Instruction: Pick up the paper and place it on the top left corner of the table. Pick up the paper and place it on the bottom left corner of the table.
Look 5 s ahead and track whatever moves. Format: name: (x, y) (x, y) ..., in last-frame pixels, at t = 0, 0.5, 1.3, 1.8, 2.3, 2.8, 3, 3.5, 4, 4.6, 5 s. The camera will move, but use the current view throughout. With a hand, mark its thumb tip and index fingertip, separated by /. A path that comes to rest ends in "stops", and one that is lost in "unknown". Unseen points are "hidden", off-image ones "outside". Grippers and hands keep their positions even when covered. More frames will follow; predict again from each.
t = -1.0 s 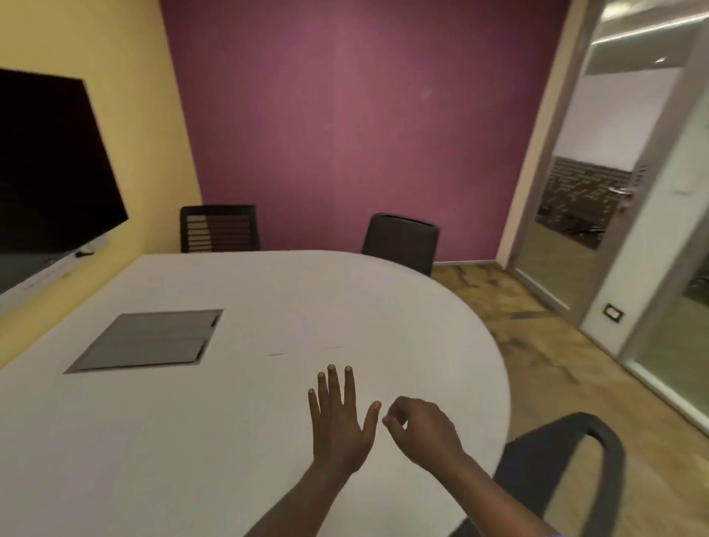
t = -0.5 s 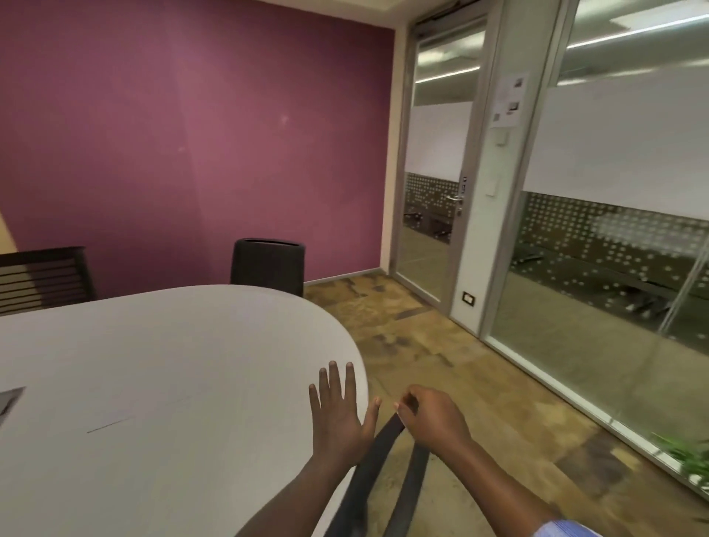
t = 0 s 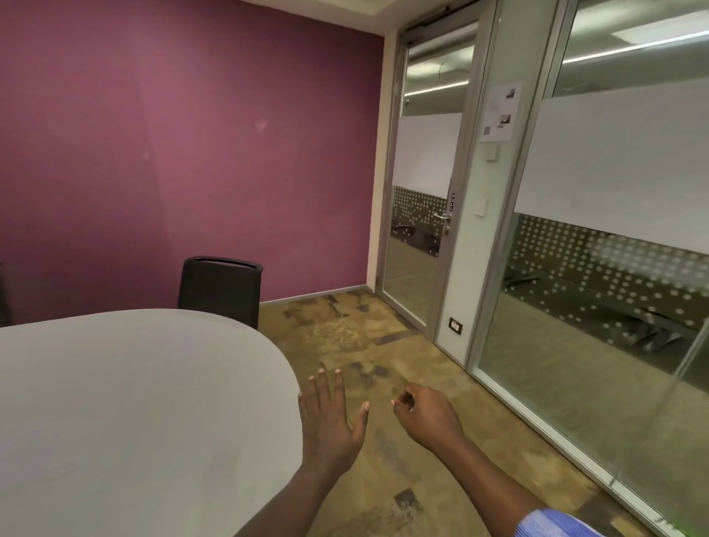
white sheet of paper: (28, 456) (28, 456) (28, 456) (28, 456) (28, 456) (28, 456) (28, 456) (26, 457) (29, 452) (72, 441) (71, 476)
left hand: (363, 403)/(338, 372) (366, 324)/(344, 310) (246, 301)/(215, 307) (161, 338)/(122, 366) (142, 378)/(137, 415) (112, 398)/(90, 438) (110, 420)/(83, 451) (81, 410)/(48, 448) (63, 418)/(59, 445) (96, 424)/(74, 442) (87, 534)/(91, 523)
right hand: (394, 401)/(399, 408) (389, 317)/(395, 322) (259, 293)/(264, 297) (170, 333)/(175, 336) (139, 371)/(143, 372) (115, 405)/(87, 408) (115, 416)/(88, 419) (118, 416)/(85, 416) (97, 410)/(68, 408) (76, 376)/(76, 379) (50, 409)/(48, 407)

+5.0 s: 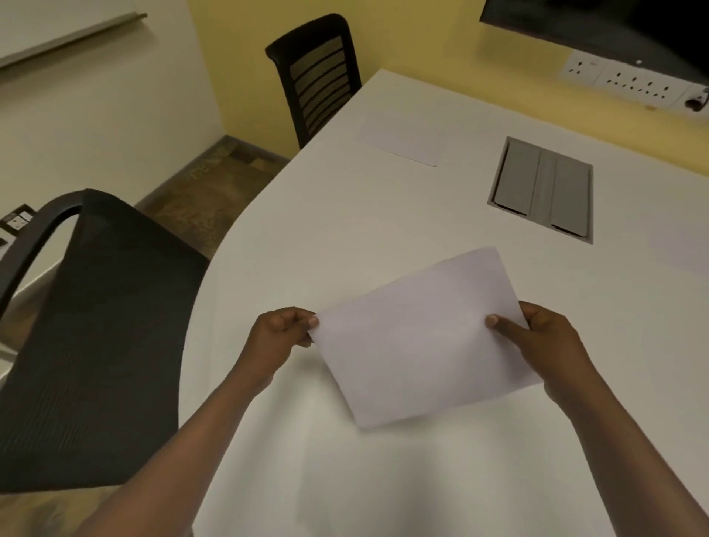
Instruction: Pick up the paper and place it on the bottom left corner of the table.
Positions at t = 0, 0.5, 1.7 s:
white sheet of paper: (421, 338) (347, 331) (313, 320)
left hand: (314, 322)/(320, 326) (280, 329)/(279, 331) (286, 327)/(262, 296)
right hand: (490, 313)/(492, 310) (393, 310)/(395, 312) (341, 325)/(356, 291)

